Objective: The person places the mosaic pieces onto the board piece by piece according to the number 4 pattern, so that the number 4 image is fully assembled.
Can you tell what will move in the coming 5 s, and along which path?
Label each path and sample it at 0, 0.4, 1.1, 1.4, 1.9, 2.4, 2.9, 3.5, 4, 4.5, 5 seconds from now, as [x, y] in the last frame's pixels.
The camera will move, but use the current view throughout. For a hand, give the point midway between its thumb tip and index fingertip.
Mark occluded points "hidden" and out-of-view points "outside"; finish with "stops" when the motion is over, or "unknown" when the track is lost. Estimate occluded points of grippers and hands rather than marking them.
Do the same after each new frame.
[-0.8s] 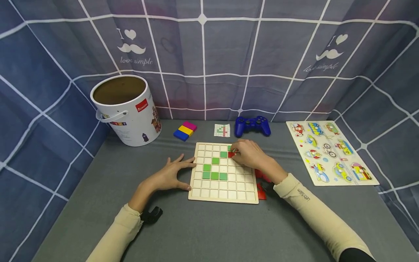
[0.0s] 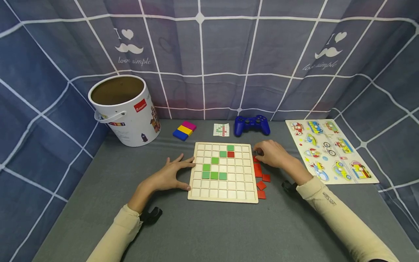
red square mosaic tile: [255, 159] [256, 157] [243, 158] [235, 160] [231, 161] stops
red square mosaic tile: [257, 166] [257, 166] [257, 166] [257, 166] [257, 166] [257, 166] [257, 166] [257, 166] [257, 164] [257, 161] [245, 164]
right hand: [254, 156] [254, 161] [240, 161] [232, 163] [227, 164] [237, 161] [255, 165] [255, 165] [255, 166] [255, 164] [242, 168]

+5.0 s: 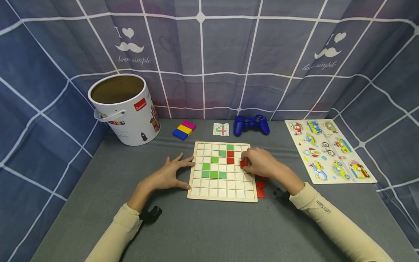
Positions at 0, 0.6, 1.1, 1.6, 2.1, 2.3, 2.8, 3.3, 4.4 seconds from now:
red square mosaic tile: [244, 164] [239, 165] [231, 167] stops
red square mosaic tile: [257, 173] [257, 173] [257, 173] [257, 173] [257, 173] [257, 173] [258, 172] [257, 168] [232, 174]
right hand: [242, 167] [237, 168] [230, 170] [229, 170] [242, 167] [248, 167] [255, 172] [256, 172] [232, 177]

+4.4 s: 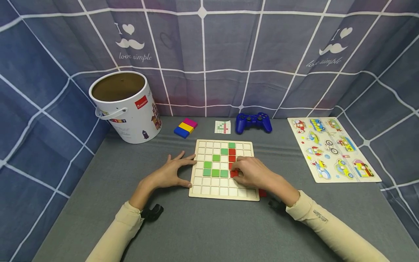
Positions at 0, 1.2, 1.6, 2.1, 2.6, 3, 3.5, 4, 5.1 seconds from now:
red square mosaic tile: [267, 175] [267, 175] [267, 174] [261, 171] [244, 178] [235, 182] stops
right hand: [234, 176] [257, 172] [266, 177] [260, 175] [242, 181] [235, 185] [233, 185] [249, 183] [260, 181]

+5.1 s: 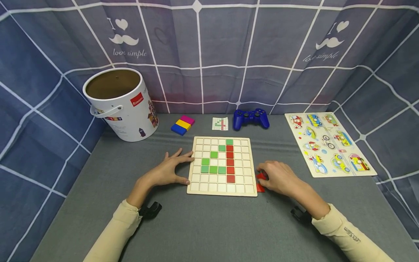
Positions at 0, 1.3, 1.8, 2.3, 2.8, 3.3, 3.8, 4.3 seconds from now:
red square mosaic tile: [261, 177] [234, 185] [232, 188] stops
red square mosaic tile: [261, 188] [261, 188] [261, 188] [261, 188] [261, 188] [260, 185] [254, 175] hidden
right hand: [258, 178] [235, 188] [230, 192] [233, 188] [255, 187] [259, 189] [253, 179] unknown

